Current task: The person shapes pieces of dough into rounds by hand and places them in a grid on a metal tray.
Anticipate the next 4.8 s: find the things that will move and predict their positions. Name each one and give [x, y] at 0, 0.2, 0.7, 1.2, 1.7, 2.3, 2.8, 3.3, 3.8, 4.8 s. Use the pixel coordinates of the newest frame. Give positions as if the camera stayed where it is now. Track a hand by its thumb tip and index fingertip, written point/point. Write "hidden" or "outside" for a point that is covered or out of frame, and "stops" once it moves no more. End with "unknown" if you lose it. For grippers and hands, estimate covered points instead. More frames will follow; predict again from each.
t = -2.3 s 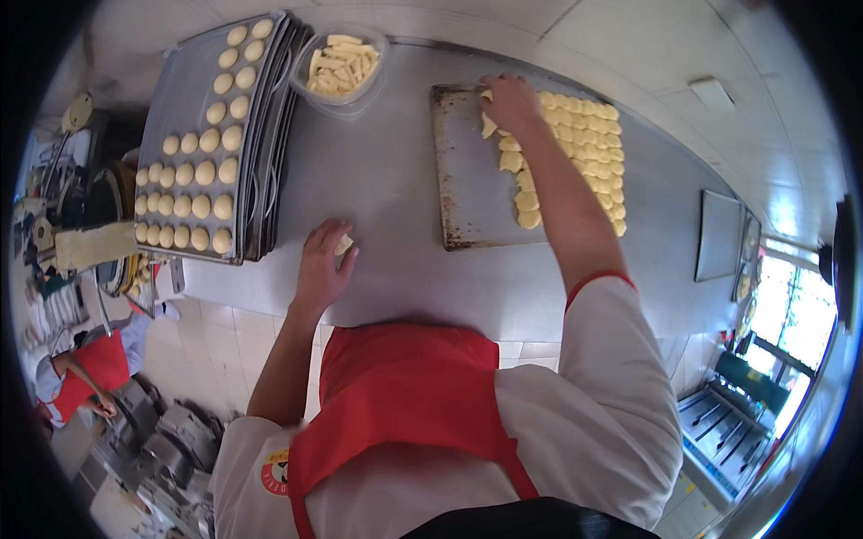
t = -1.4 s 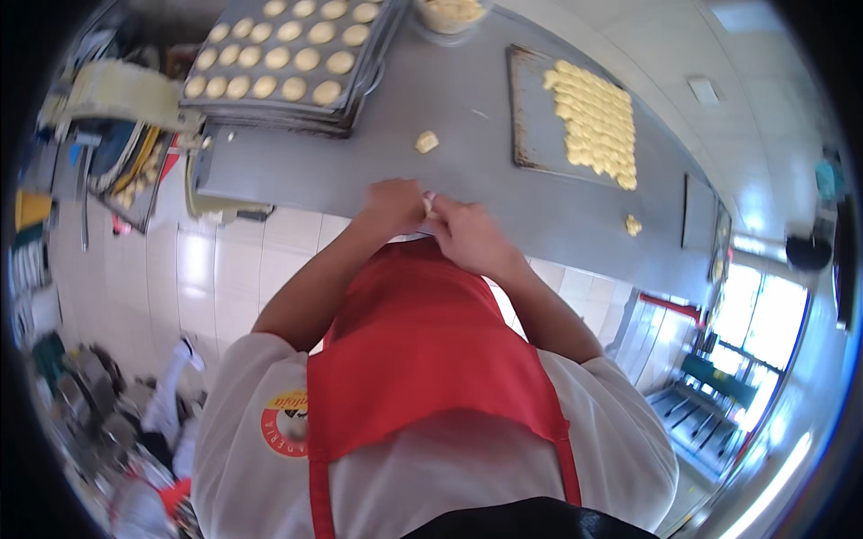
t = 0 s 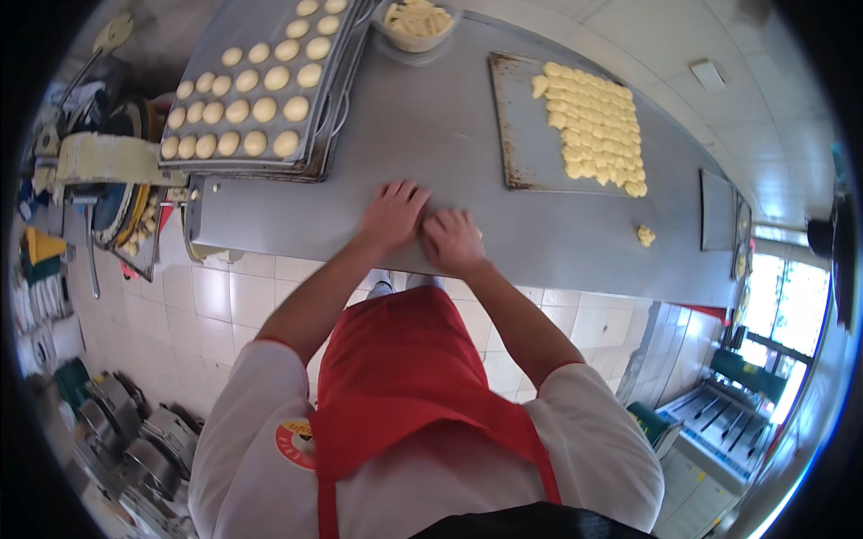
dough piece: hidden hidden hidden hidden [486, 229] [223, 55] stops
dough piece: hidden hidden hidden hidden [384, 199] [203, 59] stops
dough piece: hidden hidden hidden hidden hidden hidden hidden [576, 164] [563, 233] [438, 189]
left hand: [419, 212]/[417, 199] [385, 205]/[391, 190] [385, 216]/[389, 208] [405, 222]/[413, 210] [388, 203]/[381, 184] [208, 65]/[211, 47] [194, 51]/[196, 29] [501, 160]/[518, 141] [549, 240]/[560, 217] [447, 201]/[442, 169]
right hand: [432, 237]/[432, 227] [473, 212]/[472, 203] [471, 232]/[469, 220] [453, 243]/[448, 234] [480, 226]/[480, 210] [227, 60]/[221, 47] [292, 48]/[296, 26] [565, 175]/[578, 173] [565, 233]/[568, 218] [574, 187]/[577, 171]

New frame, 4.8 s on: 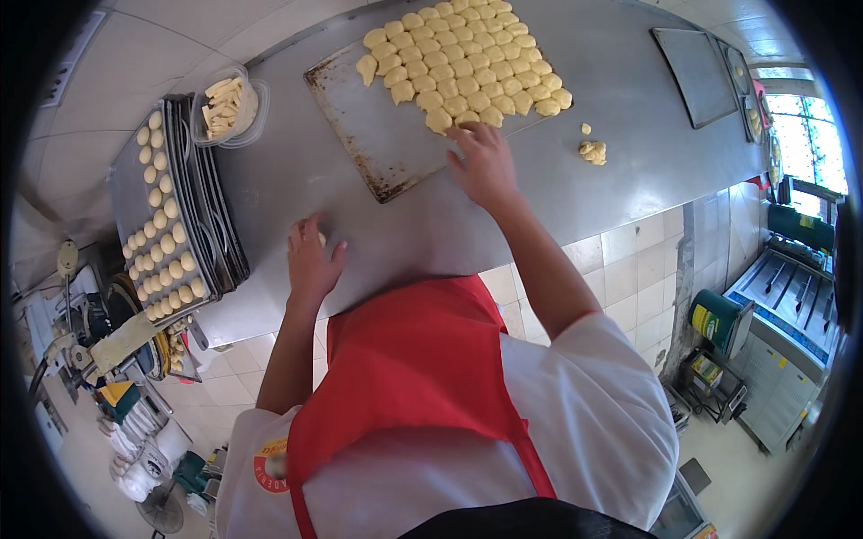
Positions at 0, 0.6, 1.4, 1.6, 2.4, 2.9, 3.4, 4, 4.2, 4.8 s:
dough piece: [321, 240] [299, 255] [299, 255] [293, 250] hidden hidden hidden [198, 215] [135, 210] [146, 196]
dough piece: [468, 123] [375, 242] [270, 296] [274, 288] hidden hidden hidden [153, 268] [125, 221] [136, 211]
left hand: [341, 239]/[322, 214] [393, 242]/[384, 225] [283, 287]/[271, 278] [281, 285]/[270, 277] [325, 269]/[321, 259] [323, 248]/[321, 236] [325, 235]/[321, 223] [168, 267]/[155, 252] [135, 219]/[128, 205] [145, 220]/[139, 194]
right hand: [467, 148]/[460, 129] [376, 255]/[377, 249] [471, 195]/[475, 169] [309, 244]/[298, 225] [363, 264]/[353, 256] [351, 243]/[335, 235] [352, 236]/[337, 230] [215, 219]/[198, 205] [145, 211]/[133, 200] [157, 205]/[146, 199]

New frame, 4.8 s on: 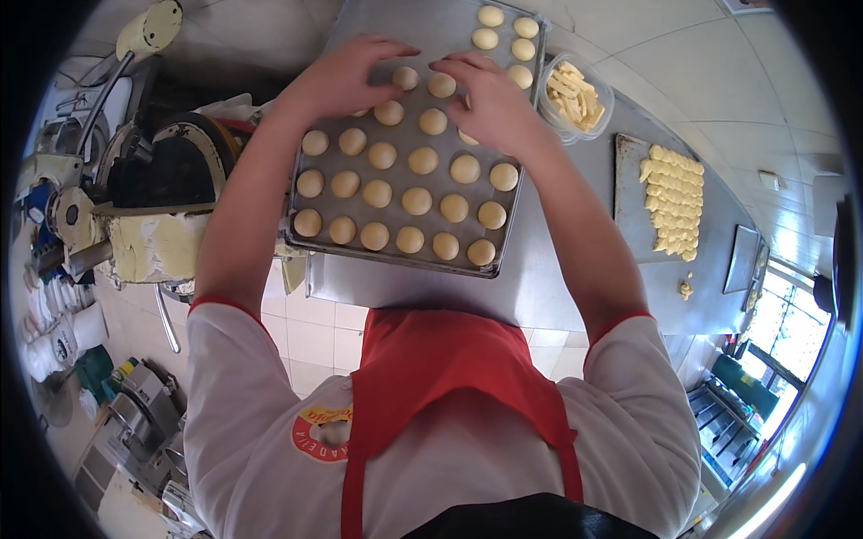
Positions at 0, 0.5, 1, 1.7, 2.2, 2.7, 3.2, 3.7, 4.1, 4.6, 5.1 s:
dough piece: hidden hidden [659, 246] [558, 277] [558, 277] [558, 277] [584, 287] [532, 296] [490, 302] [463, 278] hidden
dough piece: hidden hidden hidden [655, 283] [577, 339] [523, 243] [507, 246] [507, 246] [507, 246] [505, 241] hidden
left hand: [393, 98]/[414, 61] [383, 107]/[393, 66] [628, 265]/[642, 242] [566, 304]/[586, 272] [565, 319]/[548, 312] [521, 270]/[527, 246] [580, 295]/[593, 274] [564, 288]/[552, 279] [509, 307]/[497, 296] [470, 287]/[459, 270] [518, 255]/[523, 245]
right hand: [450, 106]/[434, 82] [547, 186]/[550, 167] [651, 249]/[659, 245] [638, 285]/[646, 277] [573, 354]/[573, 351] [683, 323]/[689, 314] [586, 292]/[582, 280] [577, 316]/[576, 311] [715, 360]/[723, 359] [506, 236]/[510, 222] [535, 286]/[536, 278]

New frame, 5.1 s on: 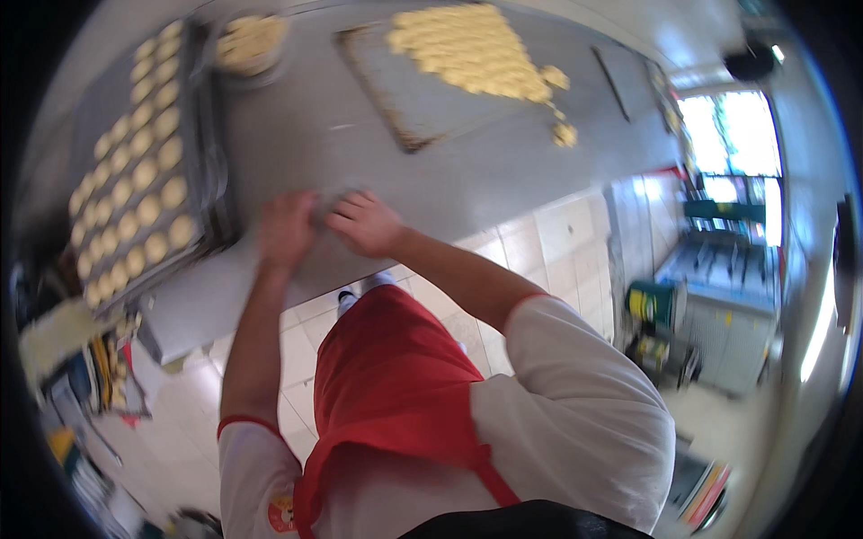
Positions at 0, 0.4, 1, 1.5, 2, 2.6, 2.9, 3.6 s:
dough piece: hidden hidden hidden hidden [152, 179] [122, 115] [106, 118] [106, 118]
dough piece: hidden hidden hidden hidden [262, 117] [137, 101] [124, 102] [124, 102]
left hand: [306, 213]/[307, 200] [314, 218]/[317, 208] [299, 204]/[300, 194] [308, 212]/[304, 196] [164, 185]/[152, 163] [123, 124]/[128, 107] [93, 116]/[91, 86] [432, 145]/[439, 113]
right hand: [349, 233]/[341, 224] [352, 229]/[344, 216] [372, 208]/[368, 198] [390, 207]/[379, 197] [272, 132]/[256, 111] [144, 109]/[138, 98] [204, 76]/[202, 56] [432, 154]/[434, 140]

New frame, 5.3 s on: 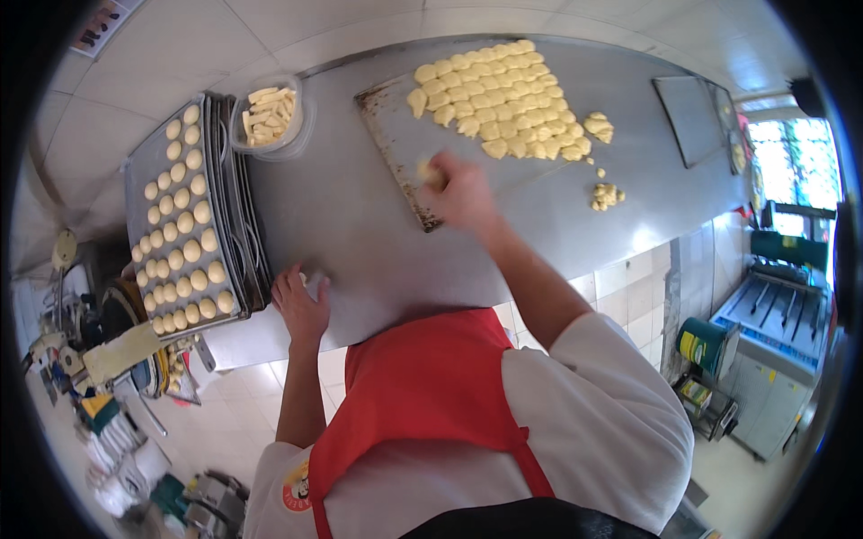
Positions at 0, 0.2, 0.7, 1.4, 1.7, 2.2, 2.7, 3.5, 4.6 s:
dough piece: [302, 278] [292, 284] [292, 284] [324, 280] hidden hidden hidden hidden [242, 296]
dough piece: [429, 172] [423, 219] [405, 378] hidden hidden hidden hidden hidden [357, 242]
left hand: [319, 282]/[297, 264] [376, 283]/[365, 258] [362, 276]/[344, 266] [331, 284]/[315, 261] [333, 314]/[307, 289] [324, 300]/[323, 287] [345, 298]/[347, 285] [338, 288]/[339, 280] [258, 291]/[245, 273]
right hand: [425, 186]/[432, 172] [370, 295]/[369, 287] [416, 381]/[414, 378] [472, 228]/[477, 219] [396, 290]/[395, 280] [395, 298]/[390, 289] [392, 304]/[389, 294] [397, 297]/[395, 287] [365, 248]/[352, 232]

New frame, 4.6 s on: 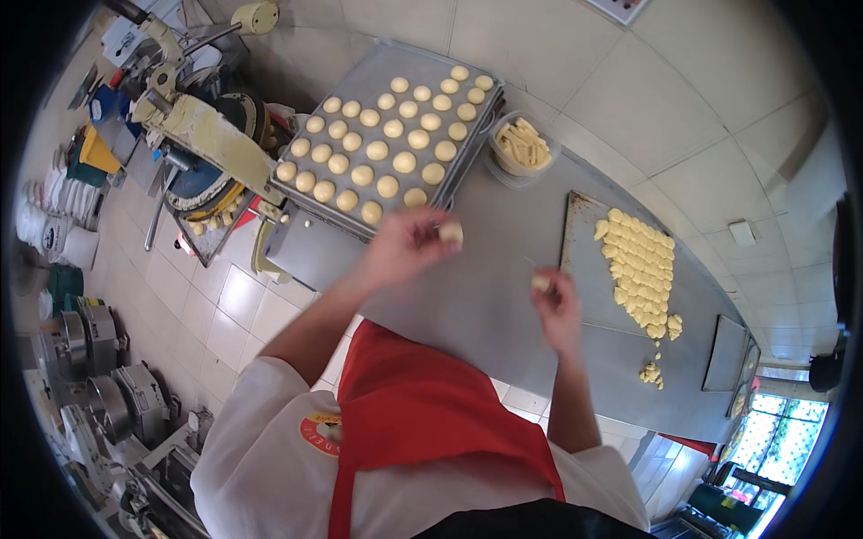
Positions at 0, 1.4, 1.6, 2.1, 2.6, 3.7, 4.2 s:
dough piece: [450, 233] [421, 69] stops
dough piece: [541, 283] [442, 77] stops
dough piece: hidden [610, 259] [607, 257] [581, 312] [510, 256] hidden hidden
left hand: [455, 244]/[454, 222] [490, 131]/[511, 114] [563, 247]/[585, 224] [573, 310]/[555, 304] [521, 256]/[512, 253] [457, 282]/[466, 273] [453, 281]/[461, 274]
right hand: [533, 291]/[537, 274] [604, 261]/[617, 260] [599, 261]/[608, 261] [582, 333]/[583, 328] [653, 375]/[662, 368] [489, 317]/[493, 306] [505, 324]/[511, 317]

